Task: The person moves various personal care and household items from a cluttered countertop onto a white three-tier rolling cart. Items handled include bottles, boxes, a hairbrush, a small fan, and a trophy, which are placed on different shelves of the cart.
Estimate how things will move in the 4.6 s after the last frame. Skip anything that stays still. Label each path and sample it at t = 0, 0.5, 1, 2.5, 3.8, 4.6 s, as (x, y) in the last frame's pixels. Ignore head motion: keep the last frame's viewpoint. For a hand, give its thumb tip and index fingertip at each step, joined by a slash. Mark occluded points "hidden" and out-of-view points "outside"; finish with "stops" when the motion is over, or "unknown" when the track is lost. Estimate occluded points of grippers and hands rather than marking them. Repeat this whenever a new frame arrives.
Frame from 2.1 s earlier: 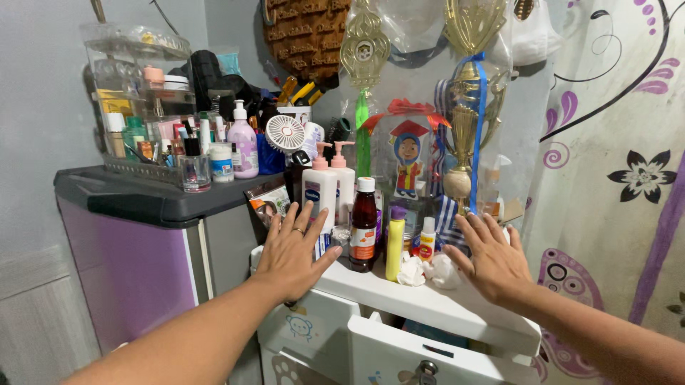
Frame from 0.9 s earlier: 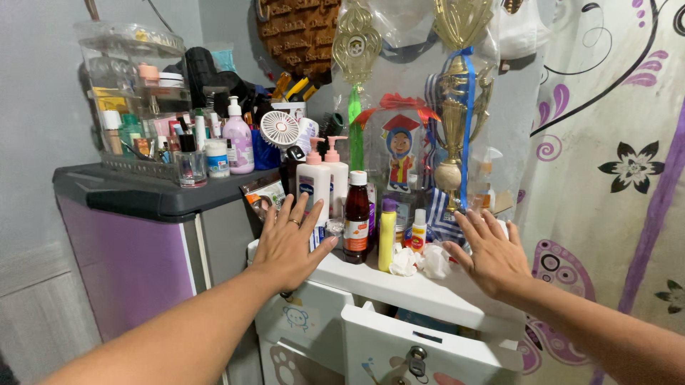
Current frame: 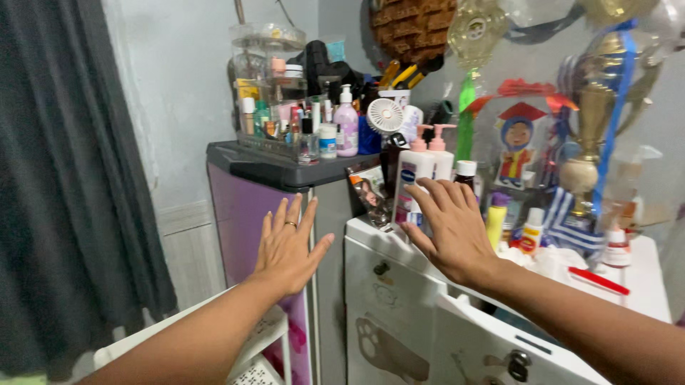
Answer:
white tiered rolling cart: (241, 348) (241, 348) outside (178, 365) (172, 334) (152, 322)
left hand: (329, 239)/(311, 199) (170, 318)/(154, 283) (138, 384)/(143, 371) (135, 337)/(148, 335) (144, 354)/(184, 319) (161, 345)/(193, 343)
right hand: (407, 226)/(411, 187) (286, 302)/(293, 273) (295, 333)/(309, 308) (253, 371)/(258, 374) (249, 339)/(248, 349) (248, 364)/(252, 374)

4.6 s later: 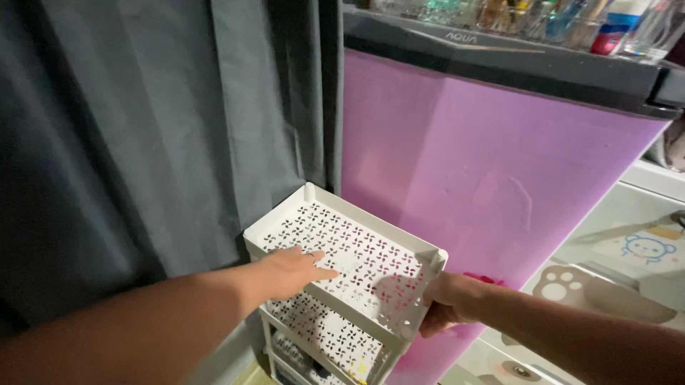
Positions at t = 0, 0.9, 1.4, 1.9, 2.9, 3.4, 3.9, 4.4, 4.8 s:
white tiered rolling cart: (345, 267) outside stops
left hand: (294, 278)/(336, 274) (316, 293)/(334, 243) (424, 117)/(409, 52) outside outside outside outside outside (656, 32)/outside
right hand: (424, 298)/(419, 305) (431, 259)/(432, 213) (498, 184)/(520, 101) outside outside outside outside outside outside

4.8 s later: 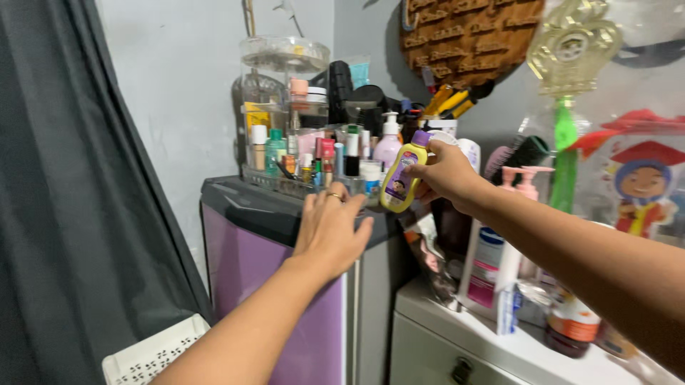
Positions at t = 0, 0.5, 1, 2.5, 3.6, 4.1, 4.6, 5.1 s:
yellow bottle with purple cap: (404, 174) (386, 176) (391, 177) (382, 179) stops
brown syrup bottle with white cap: (573, 315) (573, 315) (573, 315) (603, 301) (436, 171) (321, 166) (324, 169) (326, 182)
blue medicine packet: (508, 310) (508, 310) (508, 310) (523, 312) (547, 357) stops
left hand: (367, 221)/(361, 200) (381, 217)/(368, 198) (379, 217)/(371, 205) (510, 320)/(511, 300) (442, 216)/(415, 203) (334, 198)/(314, 186) (338, 202)/(315, 193) (334, 205)/(304, 182)
right hand: (406, 168)/(413, 160) (392, 170)/(393, 156) (400, 181)/(398, 154) (583, 283)/(592, 262) (463, 226)/(467, 190) (392, 249)/(393, 240) (388, 258)/(384, 238) (422, 280)/(418, 260)

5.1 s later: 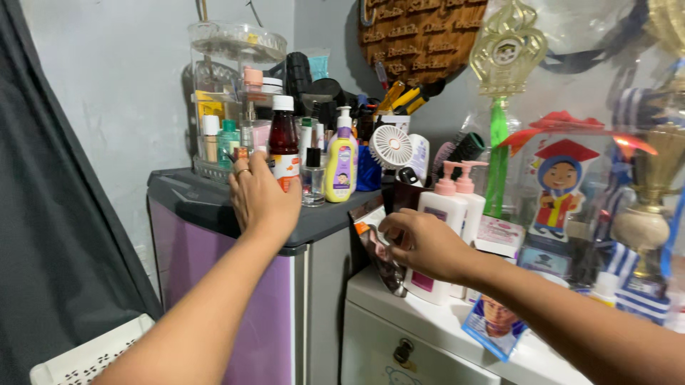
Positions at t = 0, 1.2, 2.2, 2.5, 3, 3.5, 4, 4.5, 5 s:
brown syrup bottle with white cap: (284, 150) (247, 135) stops
blue medicine packet: (496, 325) (479, 265) (517, 265) (507, 271) (538, 292) (509, 311) stops
Vaseline pump bottle with dark red label: (437, 241) (437, 241) (437, 241) (437, 241) (437, 241) (437, 241) (426, 239) (413, 238) (364, 252)
left hand: (296, 180)/(263, 156) (465, 275)/(465, 271) (491, 268)/(486, 261) (485, 276)/(477, 272) (457, 270)/(445, 259) (407, 258)/(400, 249) (368, 250)/(364, 242) (406, 253)/(384, 208) (379, 252)/(364, 219)
right hand: (387, 252)/(383, 233) (479, 268)/(474, 258) (511, 287)/(494, 272) (506, 289)/(501, 273) (513, 310)/(512, 278) (466, 220)/(472, 200) (418, 231)/(437, 214) (410, 229)/(410, 218) (451, 190)/(466, 172)

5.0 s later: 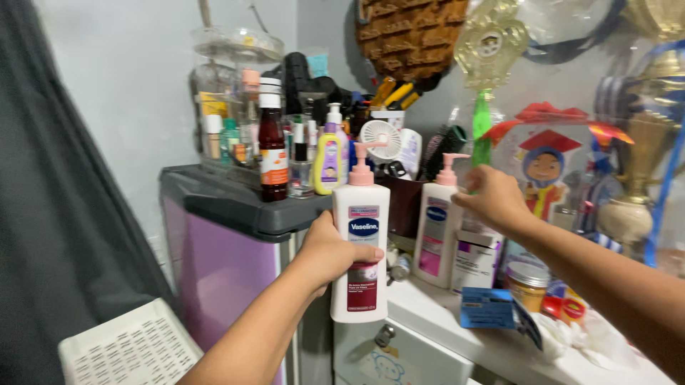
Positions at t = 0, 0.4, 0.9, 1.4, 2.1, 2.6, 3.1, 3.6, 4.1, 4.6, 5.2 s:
Vaseline pump bottle with dark red label: (360, 252) (318, 268) (302, 300) (191, 346) outside outside outside outside outside outside outside
Vaseline pump bottle with pink label: (439, 233) (418, 230) (381, 209) (274, 304) (189, 369) outside outside outside outside outside outside
left hand: (377, 254)/(365, 223) (345, 269)/(333, 233) (335, 293)/(314, 260) (249, 329)/(227, 292) (137, 371)/(140, 318) outside/(135, 345) outside outside outside outside outside
right hand: (452, 196)/(468, 179) (416, 207)/(430, 183) (395, 164)/(404, 150) (294, 255)/(301, 228) (240, 340)/(268, 310) (262, 382)/(288, 360) outside outside outside outside outside

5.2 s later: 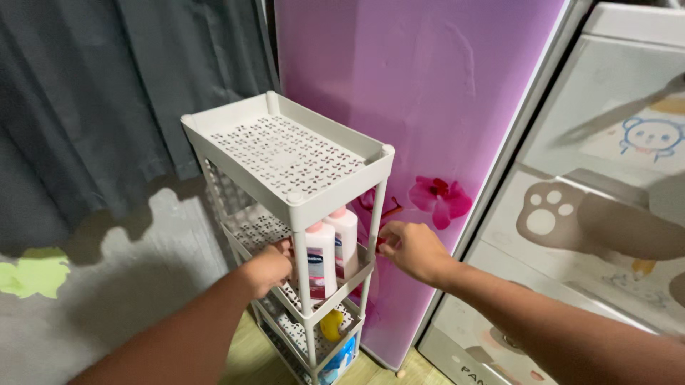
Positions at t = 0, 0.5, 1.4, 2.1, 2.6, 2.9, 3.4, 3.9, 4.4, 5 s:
left hand: (299, 268)/(306, 253) (234, 169)/(215, 165) outside outside outside outside outside outside outside outside
right hand: (382, 247)/(383, 240) (432, 162)/(447, 132) outside outside (674, 12)/outside (684, 15)/outside outside outside outside outside

